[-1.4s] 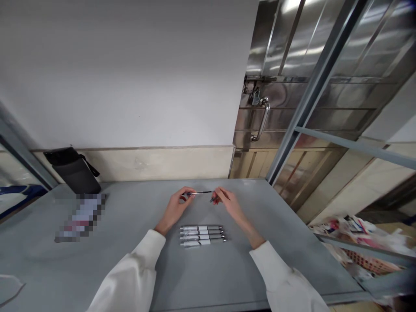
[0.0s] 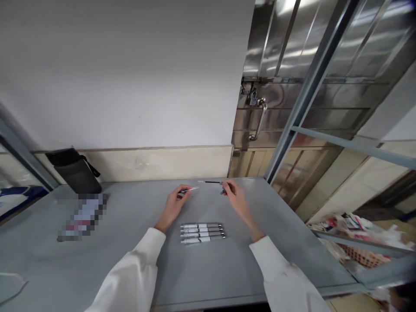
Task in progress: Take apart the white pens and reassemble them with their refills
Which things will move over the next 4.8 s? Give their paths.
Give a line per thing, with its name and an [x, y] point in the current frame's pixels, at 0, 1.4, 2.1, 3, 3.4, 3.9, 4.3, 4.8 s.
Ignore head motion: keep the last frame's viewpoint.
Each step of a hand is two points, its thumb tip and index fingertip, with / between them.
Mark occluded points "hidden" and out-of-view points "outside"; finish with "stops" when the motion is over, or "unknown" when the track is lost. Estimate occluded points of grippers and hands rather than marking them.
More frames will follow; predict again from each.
clear pen with dark grip: [187, 192] [185, 191] [189, 191] [189, 193] [188, 193] [191, 193] [195, 195] [200, 195]
black ink refill: [211, 182] [212, 184] [207, 188] [201, 190] [201, 190] [203, 191] [202, 194] hidden
dark pen grip section: [225, 192] [228, 195] [222, 196] [223, 186] [222, 185] [219, 187] [214, 192] [212, 195]
left hand: [190, 191]/[192, 189] [190, 191]/[191, 190] [192, 191]/[194, 190] [193, 193]/[194, 192] [193, 193]/[194, 192] [194, 194]/[196, 193] [197, 196]/[198, 195] [198, 197]/[199, 196]
right hand: [224, 182]/[221, 185] [227, 180]/[225, 195] [220, 185]/[218, 192] [222, 185]/[220, 182] [221, 186]/[220, 182] [215, 189]/[215, 186] [210, 192]/[210, 191] [214, 190]/[210, 191]

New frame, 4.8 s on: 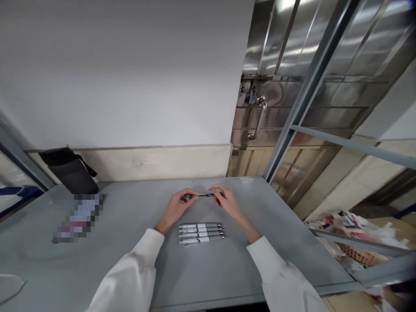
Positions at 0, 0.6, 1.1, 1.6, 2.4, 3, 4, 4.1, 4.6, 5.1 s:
clear pen with dark grip: [198, 196] [199, 196] [200, 197] [200, 196] [200, 198] [204, 197] [227, 192] stops
left hand: [197, 197]/[198, 196] [197, 197]/[199, 196] [199, 197]/[200, 197] [199, 197]/[200, 197] [197, 195]/[199, 195] [201, 198]/[205, 202] [192, 194]/[197, 198] [192, 194]/[196, 198] [192, 198]/[196, 203] [192, 199]/[196, 203]
right hand: [212, 190]/[209, 191] [212, 192]/[209, 191] [212, 191]/[209, 192] [214, 191]/[211, 190] [208, 199]/[204, 200] [213, 189]/[209, 191] [241, 178]/[238, 182] stops

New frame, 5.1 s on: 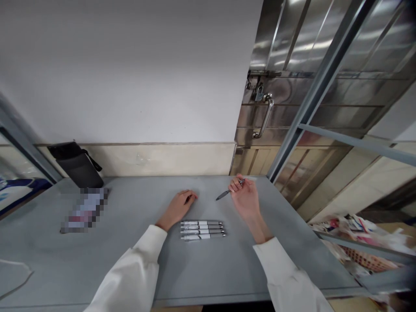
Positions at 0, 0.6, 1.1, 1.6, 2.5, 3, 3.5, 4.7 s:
clear pen with dark grip: [229, 191] [230, 191] [229, 191] [230, 190] [222, 186] [209, 196] [205, 188] [200, 217]
left hand: [195, 195]/[199, 199] [195, 196]/[199, 200] [195, 196]/[199, 199] [195, 196]/[199, 199] [198, 191]/[200, 188] [201, 193]/[200, 192] [192, 185]/[191, 187] [191, 219]/[191, 218]
right hand: [245, 177]/[242, 179] [246, 177]/[243, 179] [242, 178]/[241, 178] [245, 179]/[243, 177] [219, 186]/[216, 181] [210, 196]/[204, 192] [218, 186]/[214, 187] [209, 219]/[209, 218]

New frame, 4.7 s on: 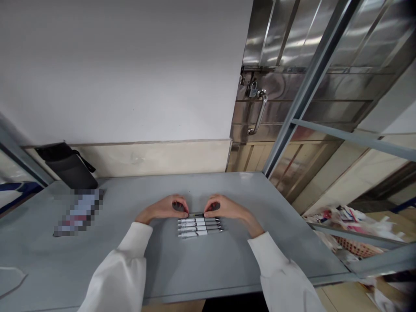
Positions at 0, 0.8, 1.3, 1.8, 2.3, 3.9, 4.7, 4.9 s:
clear pen with dark grip: [196, 214] [199, 216] [199, 216] [197, 218] [197, 218] [197, 192] stops
white pen with gray grip: [198, 220] [198, 220] [198, 220] [198, 221] [198, 221] [197, 195] stops
white pen with gray grip: [200, 224] [200, 224] [200, 224] [199, 225] [199, 226] [197, 198] stops
white pen with gray grip: [200, 229] [200, 229] [200, 229] [199, 229] [199, 230] [197, 201] stops
white pen with gray grip: [201, 233] [201, 233] [201, 233] [199, 234] [199, 236] [197, 204] stops
left hand: [188, 217]/[188, 215] [192, 202]/[190, 209] [187, 207]/[190, 208] [178, 211]/[182, 203] [178, 204]/[183, 197] [183, 180]/[189, 178] [183, 182]/[186, 179] [181, 188]/[184, 186]
right hand: [205, 216]/[205, 215] [206, 202]/[206, 211] [210, 204]/[205, 205] [214, 205]/[207, 202] [214, 203]/[206, 198] [208, 180]/[203, 178] [212, 180]/[207, 177] [216, 185]/[211, 180]

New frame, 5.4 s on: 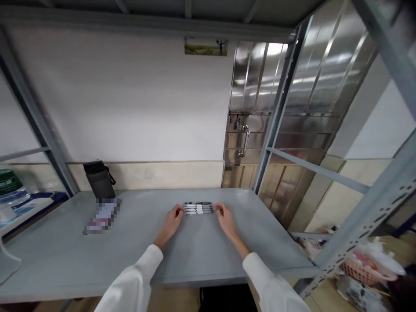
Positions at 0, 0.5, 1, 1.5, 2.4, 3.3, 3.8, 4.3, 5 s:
white pen with gray grip: [198, 213] [198, 213] [198, 213] [198, 213] [198, 213] [198, 193] [198, 200] stops
left hand: [183, 211]/[184, 213] [183, 213]/[184, 215] [183, 213]/[184, 214] [184, 214]/[185, 213] [185, 215]/[186, 214] [195, 194]/[197, 193] [195, 200]/[197, 200] [195, 200]/[198, 198] [197, 199]/[198, 203]
right hand: [217, 208]/[213, 207] [216, 212]/[213, 210] [217, 213]/[213, 210] [217, 213]/[212, 210] [215, 215]/[211, 212] [203, 195]/[204, 192] [206, 208]/[203, 196] [204, 204]/[202, 196] [205, 199]/[202, 201]

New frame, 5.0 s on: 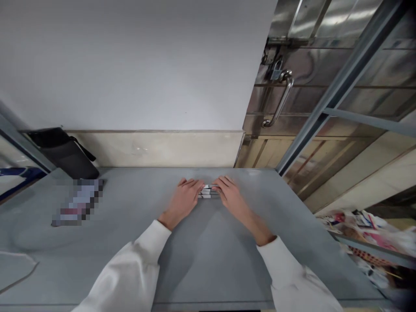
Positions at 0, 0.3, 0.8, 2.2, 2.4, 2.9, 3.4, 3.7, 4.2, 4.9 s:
white pen with gray grip: [206, 186] [205, 188] [205, 189] [203, 184] [201, 184] [199, 186] [192, 180] [199, 183] stops
black ink refill: hidden hidden hidden [209, 182] [210, 182] [209, 184] [221, 172] [219, 170] [217, 173] [219, 177]
gray pen grip section: hidden hidden hidden [222, 179] [227, 177] [221, 189] [234, 182] [238, 176] [236, 178] [235, 185]
left hand: [202, 187]/[204, 191] [204, 189]/[204, 191] [204, 189]/[204, 191] [203, 186]/[210, 183] [202, 186]/[207, 184] [203, 187]/[208, 185] [196, 181]/[199, 176] [201, 185]/[205, 181] stops
right hand: [214, 187]/[210, 189] [212, 189]/[210, 190] [211, 189]/[209, 188] [219, 180]/[216, 178] [223, 177]/[221, 176] [218, 180]/[216, 187] [234, 171]/[230, 180] [231, 174]/[229, 174] [230, 175]/[228, 175] [236, 171]/[234, 187]

